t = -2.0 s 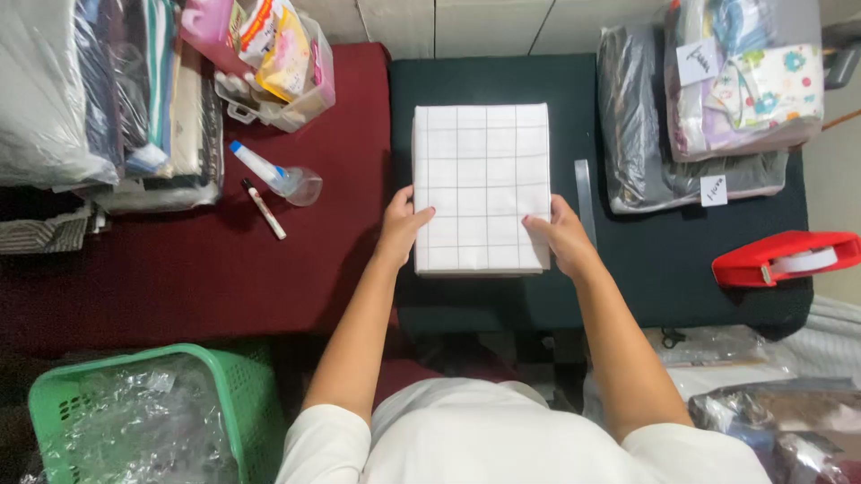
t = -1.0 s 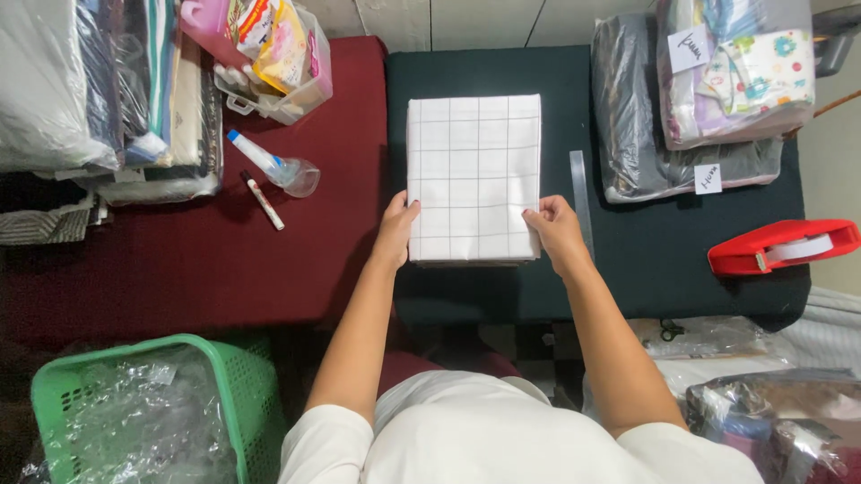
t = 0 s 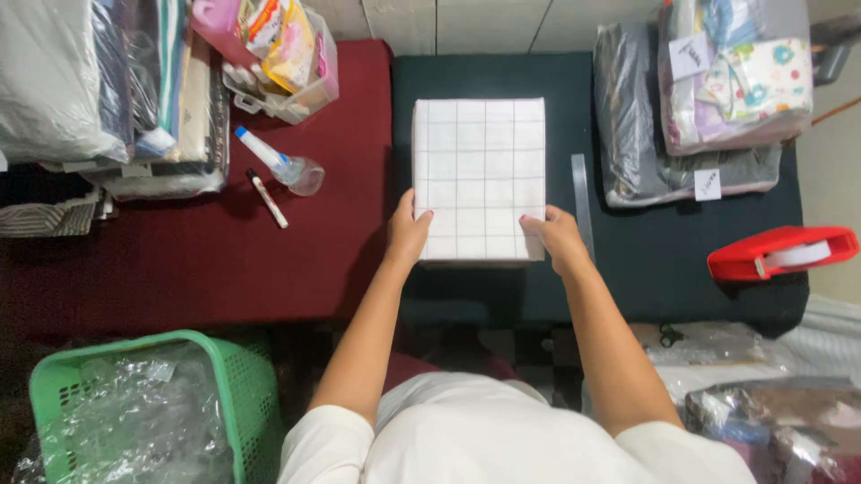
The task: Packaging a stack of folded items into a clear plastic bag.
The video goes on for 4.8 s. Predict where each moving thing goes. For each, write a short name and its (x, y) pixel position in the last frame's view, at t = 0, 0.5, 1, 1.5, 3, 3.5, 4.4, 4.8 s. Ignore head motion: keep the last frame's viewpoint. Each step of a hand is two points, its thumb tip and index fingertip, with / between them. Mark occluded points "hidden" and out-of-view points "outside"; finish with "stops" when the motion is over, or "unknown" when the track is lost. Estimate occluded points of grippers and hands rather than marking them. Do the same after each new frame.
clear spray bottle with blue and white nozzle: (287, 168) (287, 168) (287, 168) (287, 168) (287, 168) (287, 168) (318, 218) (451, 310)
left hand: (430, 212)/(412, 189) (471, 221)/(456, 181) (472, 182)/(463, 147) (403, 181)/(413, 182) (397, 221)/(424, 220) (377, 233)/(387, 228) (326, 217)/(315, 200) (413, 307)/(410, 263)
right hand: (522, 217)/(523, 213) (486, 212)/(511, 174) (474, 195)/(488, 159) (560, 175)/(555, 169) (564, 248)/(553, 238) (571, 245)/(557, 240) (407, 286)/(421, 255) (429, 309)/(444, 280)

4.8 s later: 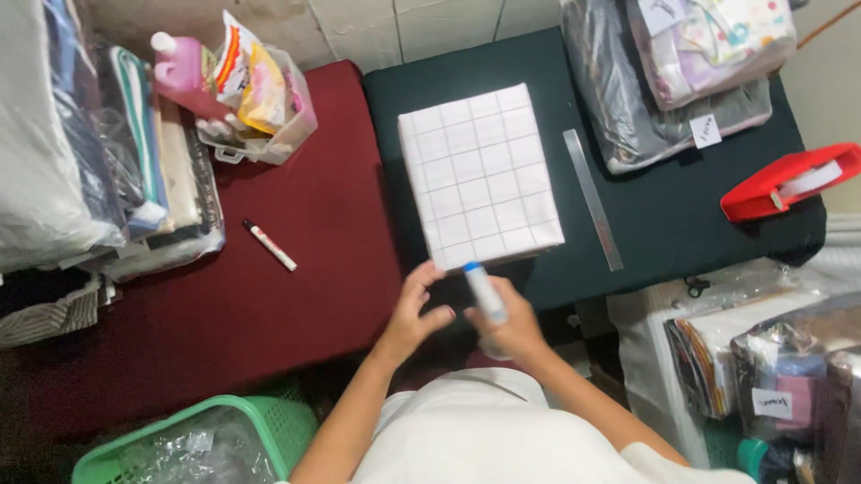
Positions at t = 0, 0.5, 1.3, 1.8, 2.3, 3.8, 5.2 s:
clear spray bottle with blue and white nozzle: (491, 309) (535, 314) (490, 321) (610, 306) (514, 325) (566, 299) (523, 327)
left hand: (454, 316)/(439, 273) (437, 247)/(440, 249) (451, 240)/(457, 239) (444, 248)/(442, 250) (443, 242)/(447, 250) (443, 238)/(446, 238) (432, 290)/(428, 266)
right hand: (469, 314)/(476, 281) (517, 312)/(535, 291) (474, 326)/(465, 302) (585, 286)/(597, 272) (489, 328)/(489, 301) (543, 293)/(544, 273) (500, 322)/(508, 302)

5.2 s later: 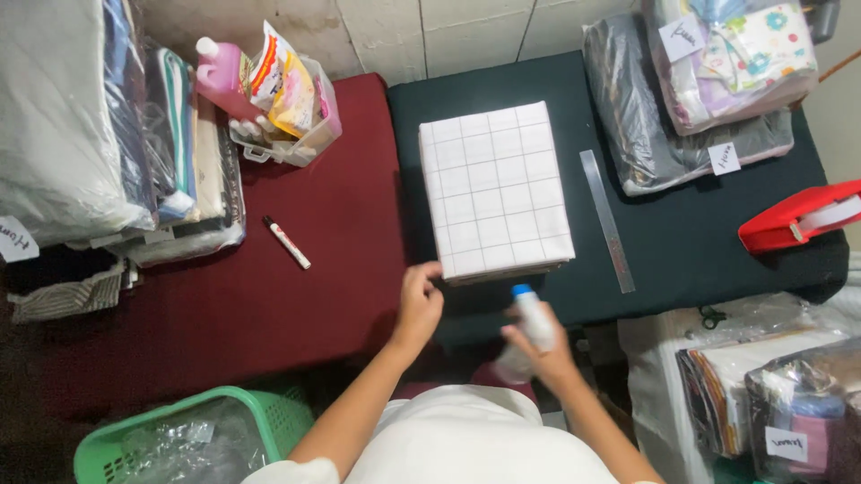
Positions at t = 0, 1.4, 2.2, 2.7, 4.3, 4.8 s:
clear spray bottle with blue and white nozzle: (527, 336) (320, 250) (333, 237) stops
left hand: (440, 295)/(439, 271) (346, 270)/(326, 247) (456, 238)/(434, 208) (393, 244)/(397, 238) (404, 264)/(402, 261) (411, 236)/(407, 226)
right hand: (505, 331)/(514, 313) (496, 229)/(513, 192) (545, 216)/(560, 183) (584, 339)/(587, 343) unknown

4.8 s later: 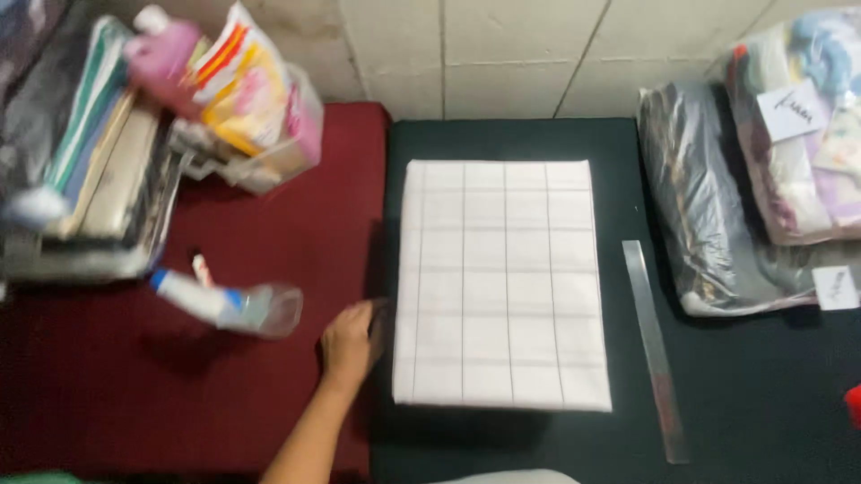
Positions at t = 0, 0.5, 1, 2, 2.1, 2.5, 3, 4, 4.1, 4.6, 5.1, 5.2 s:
clear plastic bag: outside outside outside outside outside outside outside (252, 430) (276, 403) (294, 401) (258, 456) (272, 444)
small white paper label: hidden outside outside outside outside outside outside (185, 390) (212, 363) (238, 358) (314, 395) (329, 379)
left hand: (375, 315)/(373, 299) (368, 308)/(393, 286) (395, 346)/(409, 322) (211, 483)/(187, 471) outside outside outside outside/(272, 483) outside/(163, 482) (96, 402)/(86, 399) outside/(310, 422) (346, 471)/(337, 414)

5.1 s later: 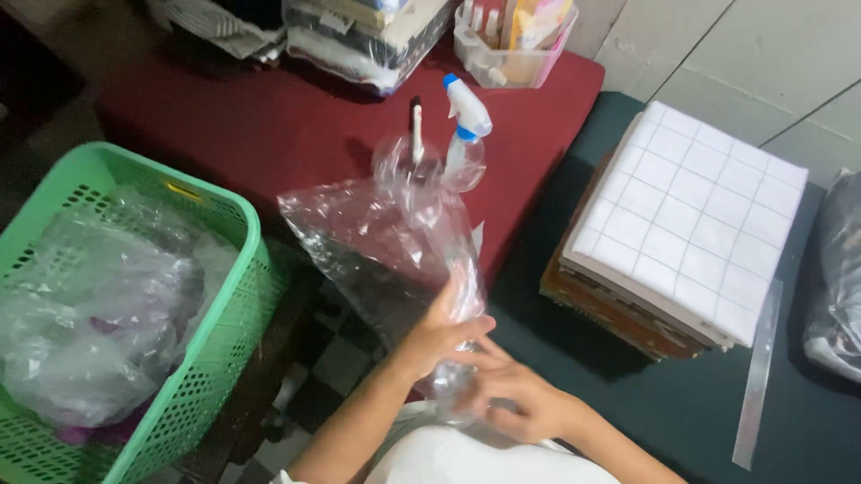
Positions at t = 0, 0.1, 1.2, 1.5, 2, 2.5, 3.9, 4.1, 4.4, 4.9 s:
clear plastic bag: (410, 262) (415, 268) (438, 269) (443, 281) (461, 299) (474, 310) (475, 307) (475, 307) (489, 304) (568, 379)
small white paper label: (476, 239) (478, 242) (509, 333) (537, 364) (560, 376) (546, 388) hidden hidden hidden hidden
left hand: (472, 312)/(459, 259) (465, 313)/(463, 276) (454, 237)/(448, 216) (461, 241)/(454, 222) (471, 263)/(472, 241) (486, 306)/(491, 296) (550, 376)/(569, 344) (468, 244)/(462, 225) (425, 231)/(424, 227) (523, 301)/(527, 258)
right hand: (491, 403)/(492, 405) (482, 381)/(472, 371) (518, 321)/(518, 315) (542, 352)/(543, 347) (558, 353)/(566, 359) (544, 357)/(551, 357) outside/(681, 481) unknown

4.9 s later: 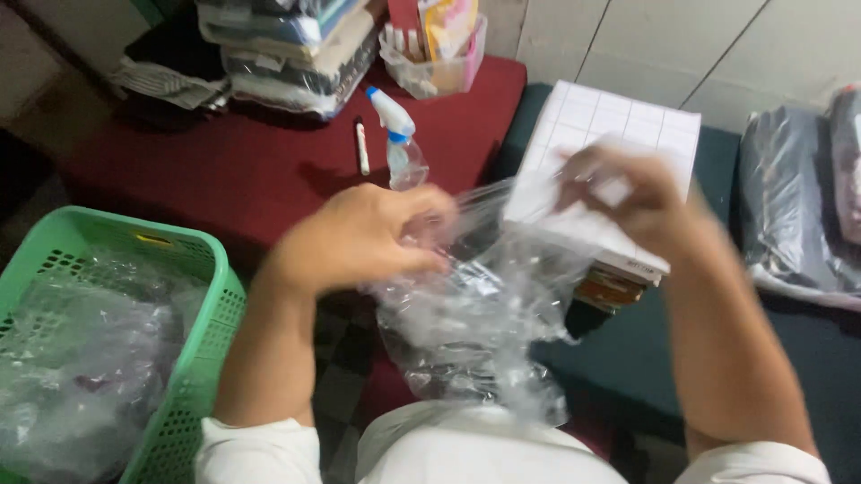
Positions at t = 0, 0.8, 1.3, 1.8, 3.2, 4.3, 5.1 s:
clear plastic bag: (478, 296) (531, 169) (491, 210) (507, 285) (521, 355) (522, 345) (517, 339)
left hand: (452, 257)/(451, 223) (367, 33)/(364, 36) (305, 23)/(316, 30) (394, 141)/(402, 143) (450, 302)/(486, 283) (460, 276)/(484, 267) (464, 261)/(474, 243)
right hand: (575, 204)/(562, 180) (809, 83)/(827, 40) (599, 341)/(610, 313) (642, 260)/(635, 251) (633, 367)/(599, 330) (630, 358)/(605, 324) (636, 346)/(620, 314)

